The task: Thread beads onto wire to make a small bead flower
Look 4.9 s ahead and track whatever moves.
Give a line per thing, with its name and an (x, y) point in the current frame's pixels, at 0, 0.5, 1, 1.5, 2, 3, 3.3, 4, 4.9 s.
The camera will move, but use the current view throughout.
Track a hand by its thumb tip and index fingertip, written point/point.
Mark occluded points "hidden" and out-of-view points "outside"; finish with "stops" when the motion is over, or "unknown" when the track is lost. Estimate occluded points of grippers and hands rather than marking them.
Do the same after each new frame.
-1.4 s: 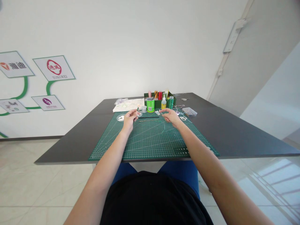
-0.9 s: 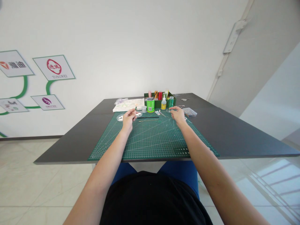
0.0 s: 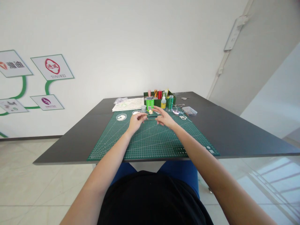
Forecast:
small pale flower on a green wire stem: (149, 114) (149, 114) (148, 114) (150, 119) (155, 124) (156, 123) (155, 119) (151, 115) (146, 111)
left hand: (147, 117)/(148, 115) (148, 118)/(148, 116) (146, 118)/(147, 116) (147, 121)/(149, 121) (151, 126)/(152, 126) (154, 125)/(153, 125) (153, 123)/(151, 122) (150, 119)/(148, 117) (145, 114)/(145, 112)
right hand: (156, 119)/(153, 107) (150, 118)/(148, 117) (150, 122)/(146, 122) (153, 122)/(149, 122) (155, 118)/(150, 117) (156, 116)/(152, 115) (155, 117)/(152, 116) (154, 120)/(151, 118) (154, 123)/(151, 123)

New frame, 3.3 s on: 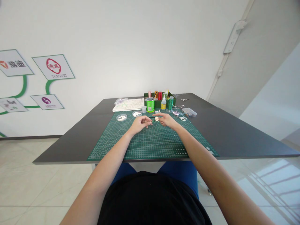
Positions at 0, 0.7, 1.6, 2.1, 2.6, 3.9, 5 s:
small pale flower on a green wire stem: (155, 120) (152, 116) (147, 111) (143, 110) (142, 111) (155, 125) (157, 125)
left hand: (153, 123)/(152, 122) (150, 119)/(148, 118) (145, 115)/(145, 113) (142, 113)/(141, 112) (139, 115)/(140, 113) (151, 126)/(153, 126) (154, 127)/(154, 126)
right hand: (155, 118)/(152, 117) (155, 120)/(151, 119) (154, 123)/(151, 124) (153, 126)/(150, 127) (154, 129)/(150, 131) (158, 117)/(152, 115) (158, 114)/(154, 112)

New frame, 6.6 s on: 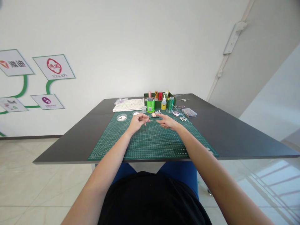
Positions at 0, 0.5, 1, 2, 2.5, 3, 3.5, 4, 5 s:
small pale flower on a green wire stem: (152, 116) (148, 112) (145, 111) (136, 109) (139, 109) (150, 115) (146, 113) (147, 116) (155, 127)
left hand: (150, 120)/(149, 119) (146, 116)/(144, 115) (144, 115)/(144, 113) (138, 112)/(137, 111) (139, 113)/(139, 112) (148, 119)/(148, 118) (144, 117)/(144, 116) (144, 120)/(145, 119) (152, 129)/(151, 128)
right hand: (156, 122)/(152, 115) (155, 127)/(149, 124) (155, 127)/(150, 128) (160, 115)/(156, 113) (168, 113)/(169, 105) (150, 125)/(146, 115) (151, 120)/(147, 121) (152, 123)/(148, 125) (155, 118)/(151, 119)

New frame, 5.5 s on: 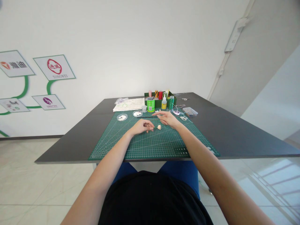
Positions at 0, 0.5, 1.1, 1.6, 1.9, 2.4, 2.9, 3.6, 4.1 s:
small pale flower on a green wire stem: (158, 128) (156, 122) (151, 114) (148, 112) (146, 113) (146, 114) (147, 116) (152, 124) (157, 129)
left hand: (155, 130)/(154, 128) (153, 125)/(152, 124) (149, 118)/(147, 117) (147, 116)/(145, 116) (145, 116)/(144, 116) (143, 118)/(143, 118) (143, 119)/(144, 119) (148, 125)/(149, 126) (153, 131)/(154, 130)
right hand: (156, 116)/(152, 116) (155, 118)/(152, 119) (155, 122)/(152, 123) (155, 123)/(152, 125) (155, 124)/(152, 126) (154, 128)/(151, 130) (155, 130)/(150, 132) (155, 127)/(149, 129) (157, 122)/(151, 122)

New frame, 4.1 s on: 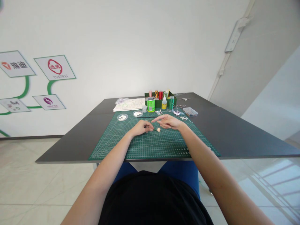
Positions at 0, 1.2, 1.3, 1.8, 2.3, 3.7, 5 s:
small pale flower on a green wire stem: (157, 129) (158, 126) (157, 124) (154, 117) (152, 116) (137, 108) (151, 114)
left hand: (154, 131)/(154, 130) (154, 128)/(153, 127) (154, 127)/(152, 126) (152, 121)/(149, 120) (150, 119)/(150, 117) (138, 112)/(137, 110) (149, 119)/(149, 117)
right hand: (158, 122)/(151, 122) (156, 122)/(151, 121) (157, 123)/(151, 122) (155, 123)/(151, 123) (155, 123)/(151, 124) (160, 116)/(158, 116) (151, 121)/(148, 119)

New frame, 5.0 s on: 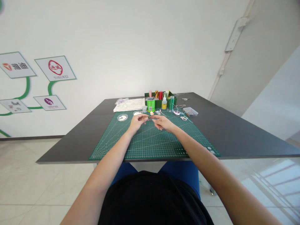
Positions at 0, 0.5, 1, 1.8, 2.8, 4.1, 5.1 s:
small pale flower on a green wire stem: (150, 114) (148, 113) (147, 116) (151, 122) (157, 127) (156, 121) (149, 113)
left hand: (149, 119)/(149, 117) (147, 117)/(146, 116) (143, 119)/(144, 119) (147, 124)/(148, 125) (153, 129)/(153, 128) (153, 125)/(151, 124) (147, 116)/(144, 117)
right hand: (151, 121)/(148, 120) (152, 124)/(147, 123) (151, 128)/(146, 128) (153, 124)/(149, 125) (154, 120)/(151, 120) (155, 122)/(151, 121) (155, 124)/(151, 124)

